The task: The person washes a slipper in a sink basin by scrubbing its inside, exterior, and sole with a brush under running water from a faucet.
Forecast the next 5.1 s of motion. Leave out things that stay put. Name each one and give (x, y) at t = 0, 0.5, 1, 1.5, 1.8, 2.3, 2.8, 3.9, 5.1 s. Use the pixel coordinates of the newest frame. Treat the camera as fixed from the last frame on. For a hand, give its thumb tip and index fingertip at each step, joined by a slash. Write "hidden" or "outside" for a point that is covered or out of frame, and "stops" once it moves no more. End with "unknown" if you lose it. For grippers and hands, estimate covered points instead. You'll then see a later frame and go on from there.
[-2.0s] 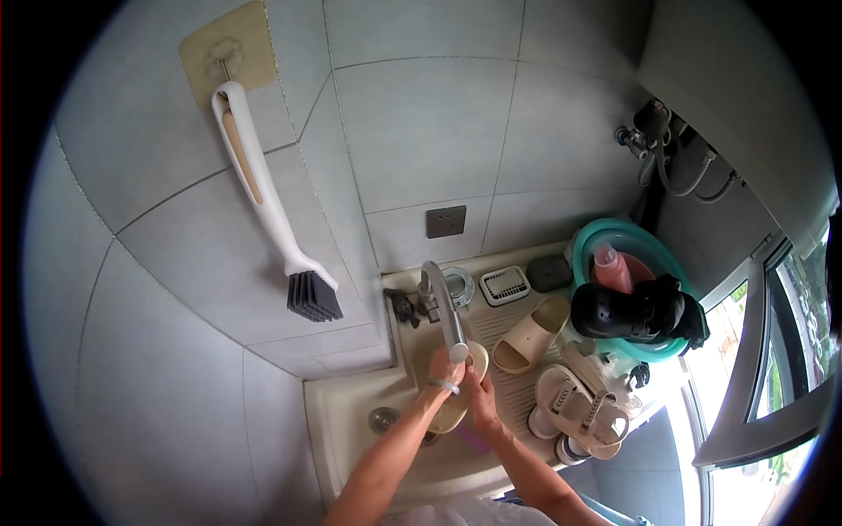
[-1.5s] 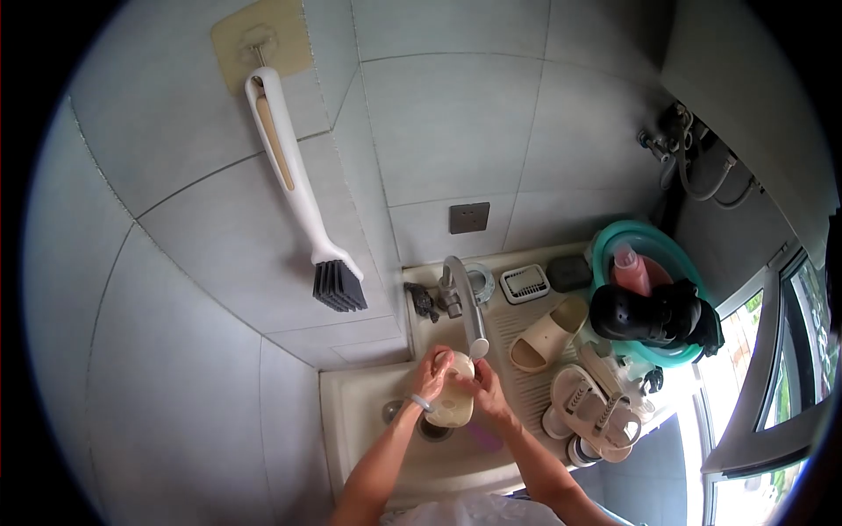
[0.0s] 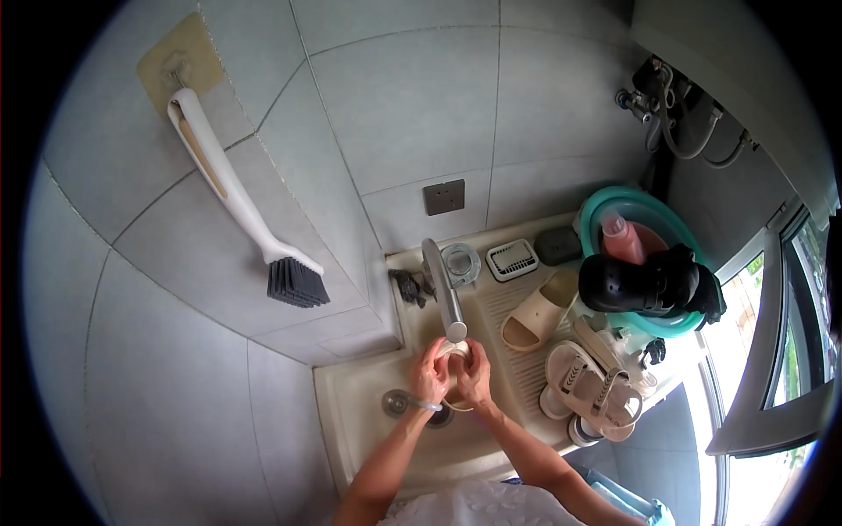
beige slide slipper: (455, 376) (459, 383) (454, 386) (441, 396) (446, 403) (448, 396) (445, 392) (455, 410) (459, 384)
left hand: (445, 356)/(441, 338) (450, 364)/(444, 346) (446, 372)/(435, 354) (431, 375)/(424, 359) (428, 379)/(428, 366) (441, 385)/(432, 371) (456, 412)/(443, 388) (441, 417)/(443, 408) (455, 419)/(447, 405)
right hand: (457, 357)/(463, 342) (461, 356)/(456, 343) (455, 283)/(449, 291) (437, 376)/(443, 344) (430, 398)/(441, 357) (448, 394)/(467, 364) (462, 395)/(453, 390) (469, 421)/(462, 412) (494, 411)/(481, 404)

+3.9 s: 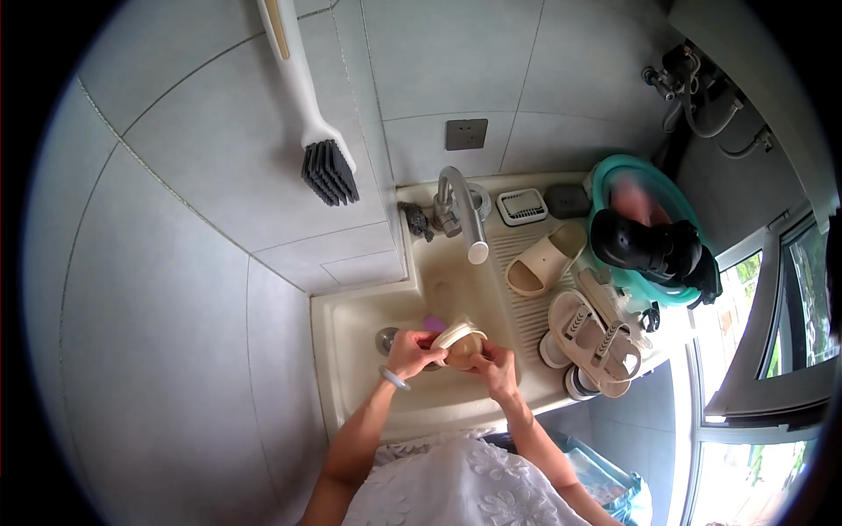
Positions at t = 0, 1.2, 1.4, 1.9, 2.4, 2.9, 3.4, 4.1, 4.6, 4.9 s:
beige slide slipper: (459, 345) (467, 316) (469, 317) (468, 308) (476, 306) (475, 308) (468, 314) (467, 321) (471, 314) (465, 319)
left hand: (445, 350)/(446, 342) (459, 354)/(450, 340) (469, 353)/(474, 346) (469, 366)/(466, 336) (461, 357)/(460, 329) (452, 356)/(449, 331) (458, 365)/(453, 330) (453, 374)/(454, 335) stops
right hand: (473, 357)/(466, 348) (503, 345)/(488, 338) (498, 358)/(487, 350) (486, 366)/(476, 357) (488, 354)/(475, 349) (483, 340)/(476, 332) (483, 319)/(474, 303) (480, 327)/(473, 318) stops

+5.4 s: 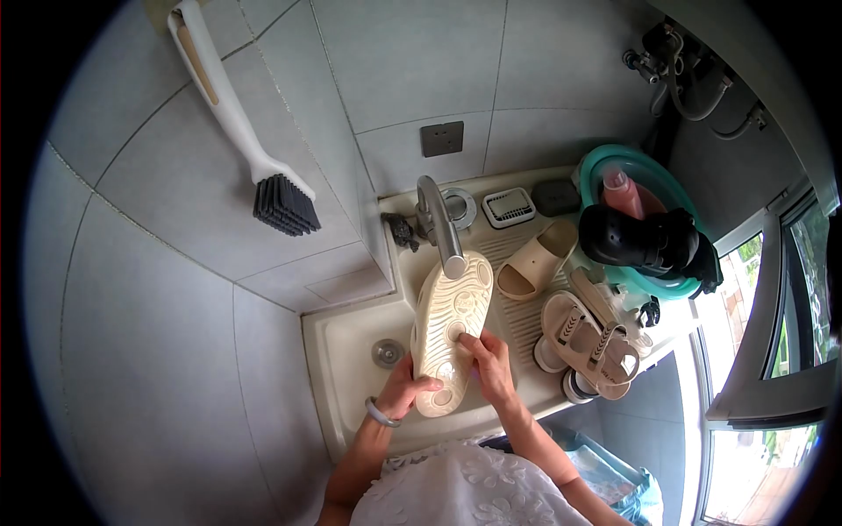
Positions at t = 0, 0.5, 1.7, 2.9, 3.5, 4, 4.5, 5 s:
beige slide slipper: (450, 333) (450, 333) (446, 332) (426, 350) (425, 343) (424, 337) stops
metal faucet handle: (455, 231) (455, 231) (455, 231) (455, 231) (451, 207) (454, 217) (454, 224) (454, 229)
left hand: (439, 386)/(441, 349) (438, 384)/(442, 351) (441, 390)/(435, 361) (423, 377)/(422, 354) unknown
right hand: (463, 338)/(456, 332) (465, 338)/(458, 333) (464, 348)/(469, 339) (475, 307)/(473, 297) (458, 215)/(452, 220) (459, 218)/(453, 224) (459, 219)/(453, 226) (455, 294)/(459, 294)

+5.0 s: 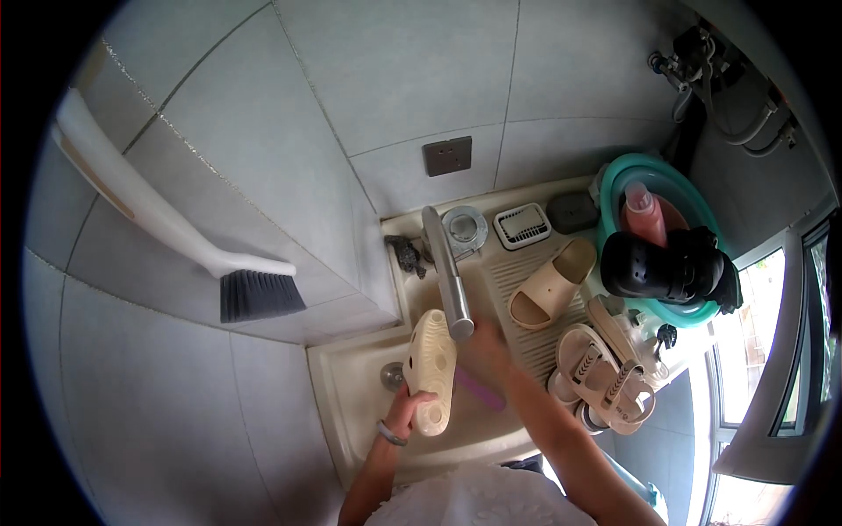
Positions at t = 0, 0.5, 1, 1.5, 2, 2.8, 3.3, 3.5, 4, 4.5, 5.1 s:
beige slide slipper: (432, 370) (438, 357) (438, 359) (451, 373) (444, 372) (444, 374) (451, 382) (440, 370) (452, 377) (432, 366) (459, 368)
purple scrub brush: (480, 391) (481, 368) (456, 365) (477, 338) (461, 350) (467, 352) (462, 348) (462, 354) (480, 334) (456, 358) (483, 359)
left hand: (432, 397)/(431, 373) (435, 383)/(437, 357) (447, 383)/(447, 358) (445, 394)/(444, 364) (440, 397)/(442, 368) (438, 388)/(441, 372) (447, 397)/(448, 374) (439, 388)/(440, 365) (440, 401)/(442, 374) (431, 394)/(432, 368) (450, 378)/(428, 342)
right hand: (466, 323)/(469, 321) (488, 379)/(484, 365) (462, 368)/(460, 357) (468, 349)/(466, 347) (464, 354)/(463, 349) (463, 360)/(463, 356) (461, 347)/(459, 335) (463, 364)/(460, 359) (476, 350)/(473, 340) (458, 367)/(458, 350) (463, 322)/(459, 320)

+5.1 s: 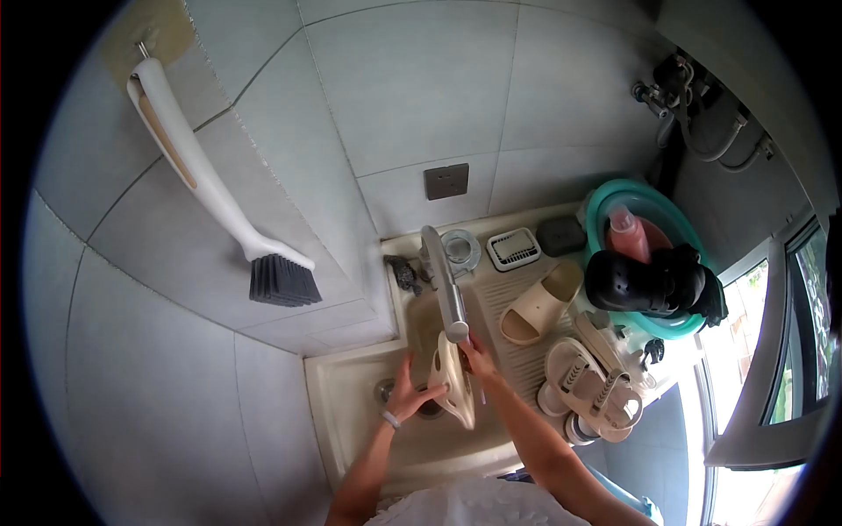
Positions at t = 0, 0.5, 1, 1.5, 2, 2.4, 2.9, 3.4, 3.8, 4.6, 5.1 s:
beige slide slipper: (453, 380) (445, 371) (444, 375) (442, 364) (429, 375) (408, 386) (424, 390) (443, 415) (440, 387) (453, 384) (431, 344)
purple scrub brush: (475, 372) (452, 368) (472, 350) (470, 354) (460, 371) (428, 372) (458, 344) (448, 386) (441, 367) (466, 365) (445, 359)
left hand: (444, 389)/(423, 355) (454, 365)/(437, 330) (449, 371)/(433, 337) (446, 370)/(440, 354) (438, 388)/(423, 375) (421, 400)/(404, 383) (407, 375)/(411, 376) (440, 363)/(445, 366) (431, 350)/(435, 348) (438, 341)/(435, 335) (417, 327)/(410, 322)
right hand: (457, 336)/(453, 335) (466, 378)/(465, 359) (475, 355)/(475, 343) (464, 352)/(464, 351) (455, 382)/(455, 380) (433, 377)/(432, 378) (448, 347)/(453, 342) (452, 391)/(452, 380) (448, 379)/(449, 372) (457, 341)/(456, 338) (453, 363)/(450, 357)

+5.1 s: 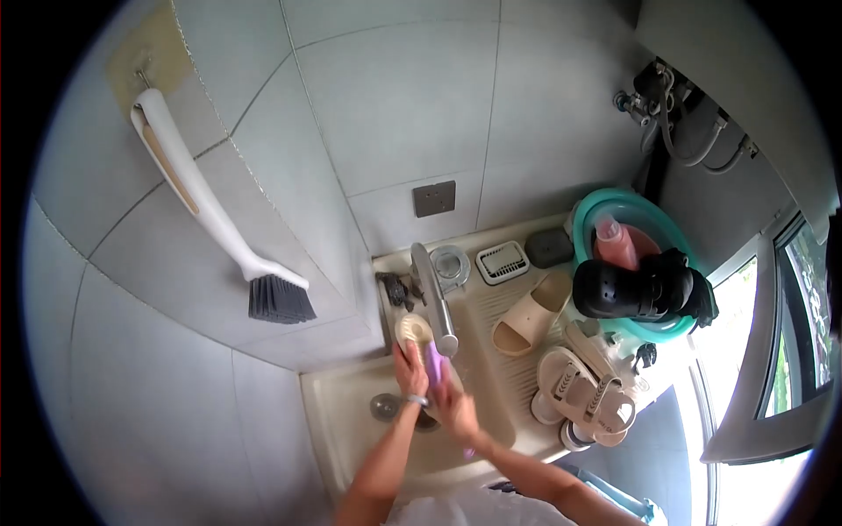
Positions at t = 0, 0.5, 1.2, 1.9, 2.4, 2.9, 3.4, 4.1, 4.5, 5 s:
beige slide slipper: (424, 358) (448, 367) (433, 367) (448, 376) (430, 368) (438, 374) (435, 375) (432, 371) (427, 366) (423, 376)
purple scrub brush: (438, 372) (489, 374) (476, 381) (475, 415) (489, 392) (475, 376) (455, 389) (465, 377) (448, 385) (469, 383)
left hand: (410, 342)/(403, 337) (441, 394)/(450, 376) (426, 369)/(443, 366) (439, 385)/(453, 382) (422, 371)/(439, 366) (431, 381)/(423, 376) (417, 353)/(442, 349) (432, 358)/(454, 353) (419, 356)/(444, 351) (406, 364)/(429, 348)
right hand: (446, 376)/(443, 370) (475, 361)/(477, 373) (476, 395)/(479, 374) (449, 374)/(449, 373) (488, 406)/(492, 387) (456, 391)/(468, 367) (442, 414)/(460, 377) (459, 379)/(459, 375) (451, 397)/(448, 383) (466, 398)/(468, 379)

